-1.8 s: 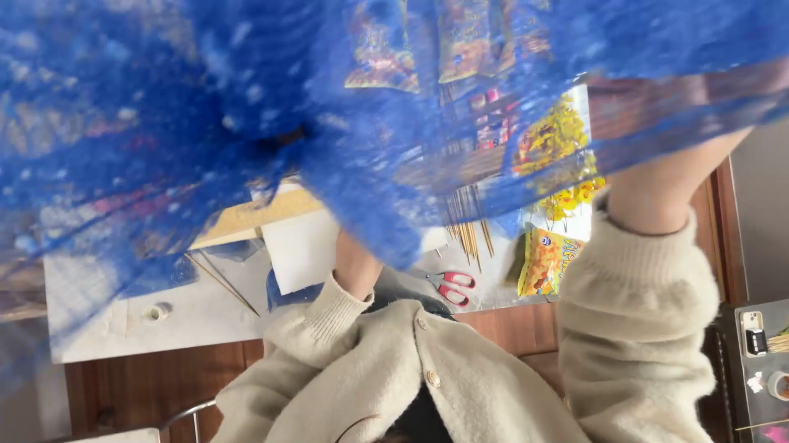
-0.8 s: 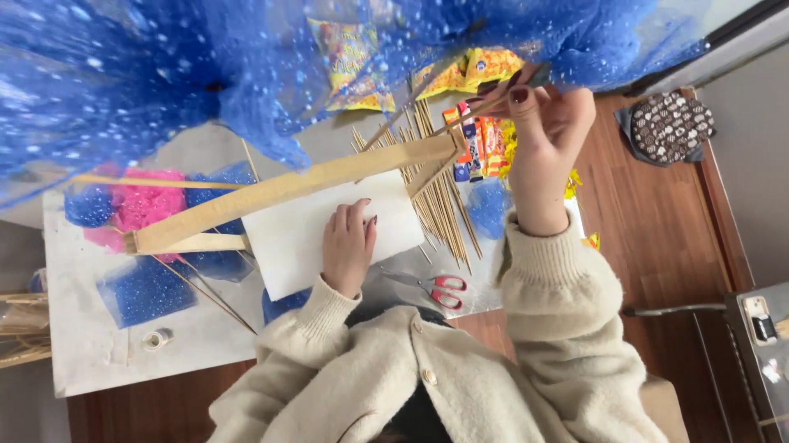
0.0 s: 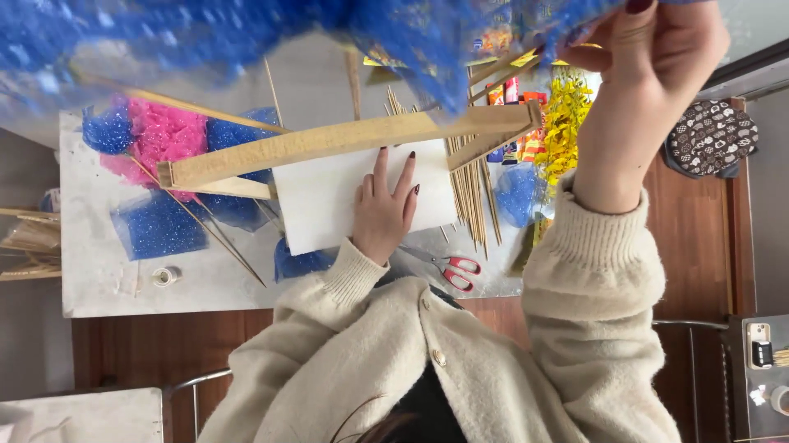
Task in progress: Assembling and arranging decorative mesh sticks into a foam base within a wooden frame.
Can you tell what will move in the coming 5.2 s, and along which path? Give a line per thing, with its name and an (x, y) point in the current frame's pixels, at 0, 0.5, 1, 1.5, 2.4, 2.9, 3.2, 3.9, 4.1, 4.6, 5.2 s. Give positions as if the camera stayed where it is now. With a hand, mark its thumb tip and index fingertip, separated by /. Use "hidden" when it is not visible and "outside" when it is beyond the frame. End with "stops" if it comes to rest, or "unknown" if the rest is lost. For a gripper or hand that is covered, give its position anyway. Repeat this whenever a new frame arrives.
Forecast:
blue glitter mesh flower on a stick: (579, 22) (579, 44) (586, 35) (603, 16) (643, 34) (639, 12) (633, 8) outside outside outside outside
left hand: (414, 187)/(412, 156) (414, 189)/(412, 158) (412, 189)/(410, 157) (414, 189)/(412, 158) (415, 192)/(413, 161) (425, 203)/(425, 180) (484, 182)/(509, 154) (509, 64)/(512, 61) (514, 65)/(511, 62) (499, 57)/(484, 68) (495, 59)/(466, 86)
right hand: outside (735, 66)/(725, 73) unknown

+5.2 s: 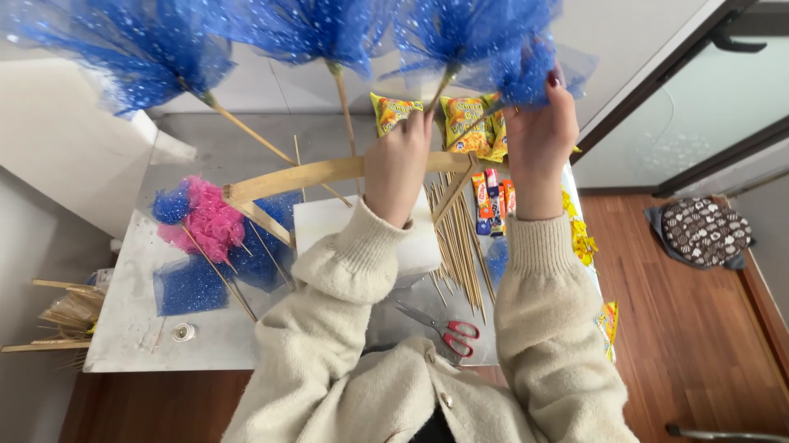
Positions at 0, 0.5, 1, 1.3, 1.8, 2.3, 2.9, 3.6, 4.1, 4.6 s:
blue glitter mesh flower on a stick: (528, 76) (386, 122) stops
blue glitter mesh flower on a stick: (170, 206) (170, 206) (170, 206) (170, 206) (163, 207) (128, 226) (235, 200) (400, 231) (258, 257) (259, 277)
left hand: (432, 116)/(416, 132) (350, 231)/(351, 209) (208, 264)/(187, 262) (257, 269)/(238, 264) (220, 263)/(208, 264) (209, 270)/(215, 271) (206, 298)/(210, 302) (320, 318)/(329, 310) (247, 278)/(226, 244) (237, 297)/(248, 277)
right hand: (543, 85)/(536, 54) (570, 143)/(574, 104) (415, 254)/(439, 238) (334, 310)/(334, 294) (314, 299)/(307, 282) (304, 299)/(291, 288) (289, 297)/(282, 278) (356, 281)/(344, 276) (253, 291)/(269, 252) (313, 260)/(332, 270)

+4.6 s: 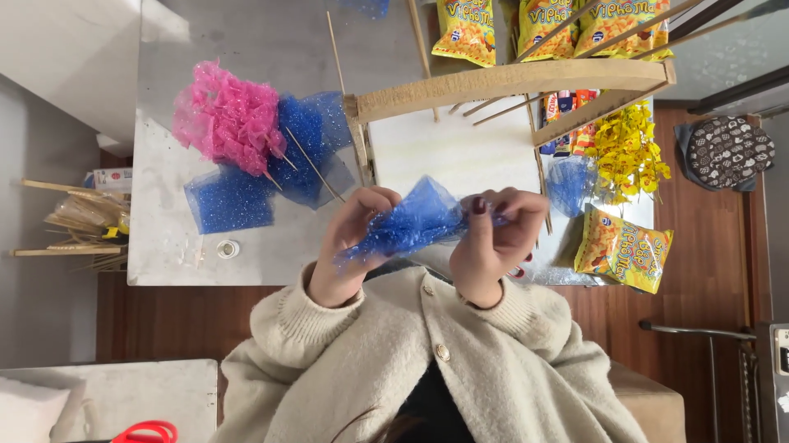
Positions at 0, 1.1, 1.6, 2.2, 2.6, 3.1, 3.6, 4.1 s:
blue glitter mesh flower on a stick: (413, 224) hidden (224, 26) (260, 19) outside outside outside (209, 11)
right hand: (473, 203)/(498, 216) (454, 219)/(452, 208) (496, 203)/(491, 196) (483, 171)/(479, 160) (371, 113)/(362, 90) (402, 119)/(391, 135) (410, 122)/(398, 130) (411, 122)/(399, 118)

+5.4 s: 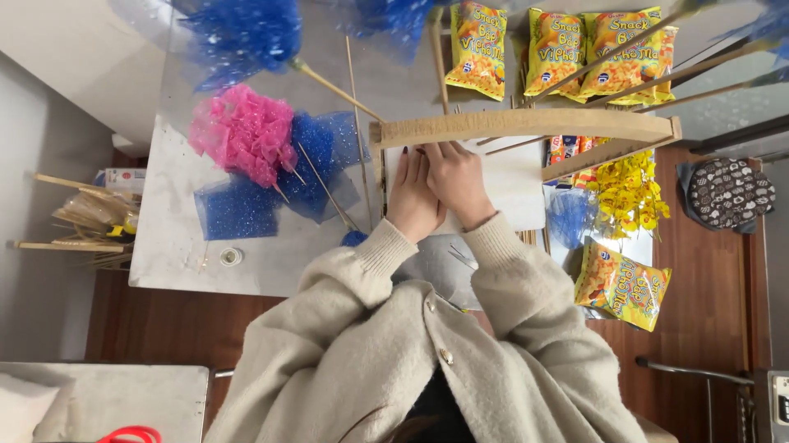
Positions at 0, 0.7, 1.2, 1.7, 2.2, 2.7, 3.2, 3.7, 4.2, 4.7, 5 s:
blue glitter mesh flower on a stick: (247, 34) (273, 62) (242, 59) (440, 83) (440, 85) (439, 86) (396, 66) (298, 41) (276, 36) (296, 28) (307, 55)
left hand: (447, 186)/(439, 154) (447, 184)/(438, 157) (450, 186)/(443, 153) (448, 182)/(439, 152) (447, 180)/(437, 151) (446, 180)/(436, 152) (445, 183)/(436, 154) (444, 182)/(435, 155) (444, 185)/(438, 154) (436, 203)/(436, 192) (361, 114)/(254, 64)
right hand: (439, 153)/(431, 152) (437, 145)/(431, 145) (419, 146)/(407, 143) (472, 130)/(467, 145) (471, 133)/(464, 150) (474, 134)/(477, 158) (459, 145)/(451, 153) (445, 146)/(442, 151) (443, 150)/(434, 146) (445, 153)/(441, 154) (447, 155)/(446, 160)

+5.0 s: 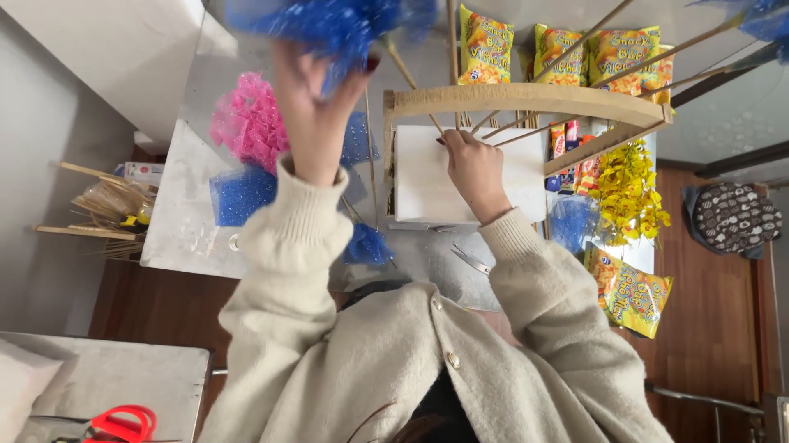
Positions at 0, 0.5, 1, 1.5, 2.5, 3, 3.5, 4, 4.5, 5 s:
blue glitter mesh flower on a stick: (758, 55) (758, 55) (758, 55) (758, 55) (758, 55) (758, 55) (758, 55) (758, 55) (758, 55) outside
blue glitter mesh flower on a stick: (330, 27) (341, 7) outside outside outside outside outside outside outside outside
left hand: (377, 68)/(288, 11) (395, 45)/(356, 1) (367, 29)/outside (407, 32)/outside (346, 12)/outside outside outside (307, 17)/outside (348, 18)/outside (307, 44)/outside
right hand: (452, 140)/(451, 145) (480, 93)/(476, 88) outside outside (384, 56)/(358, 49) (384, 72)/(360, 54) (380, 95)/(359, 47) (395, 142)/(358, 122) (574, 152)/(555, 143) (745, 49)/(731, 57)

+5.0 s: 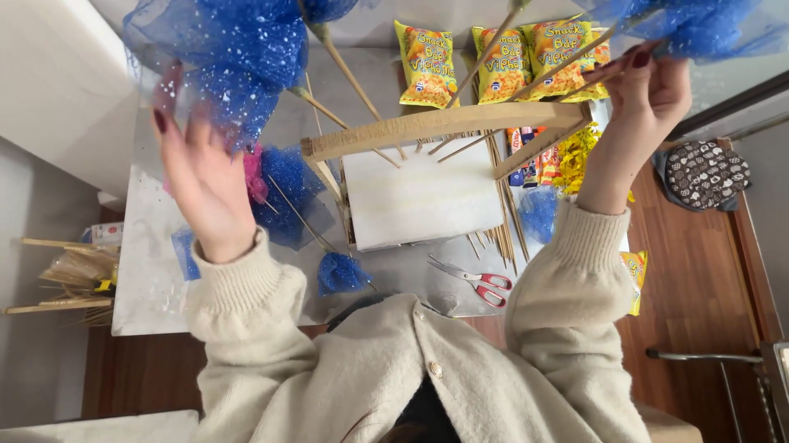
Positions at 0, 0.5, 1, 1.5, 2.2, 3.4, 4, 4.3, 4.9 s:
blue glitter mesh flower on a stick: (700, 31) (687, 47) (668, 47) stops
blue glitter mesh flower on a stick: (228, 68) (227, 59) (227, 57) (221, 64) (148, 132) (260, 74) (312, 85) (305, 93) (413, 89)
left hand: (190, 125)/(172, 68) (346, 148)/(336, 116) (341, 144)/(339, 116) (294, 110)/(305, 103) (226, 154)/(253, 149) (311, 167)/(279, 124) (411, 204)/(403, 183) (413, 201)/(404, 177) (411, 203)/(407, 173)
right hand: (632, 53)/(622, 61) (627, 65)/(617, 74) (617, 70)/(606, 68) (630, 98)/(668, 84) (318, 175)/(294, 163) (379, 182)/(367, 169) (382, 167)/(382, 162) (386, 158)/(381, 160) (393, 145)/(382, 149)

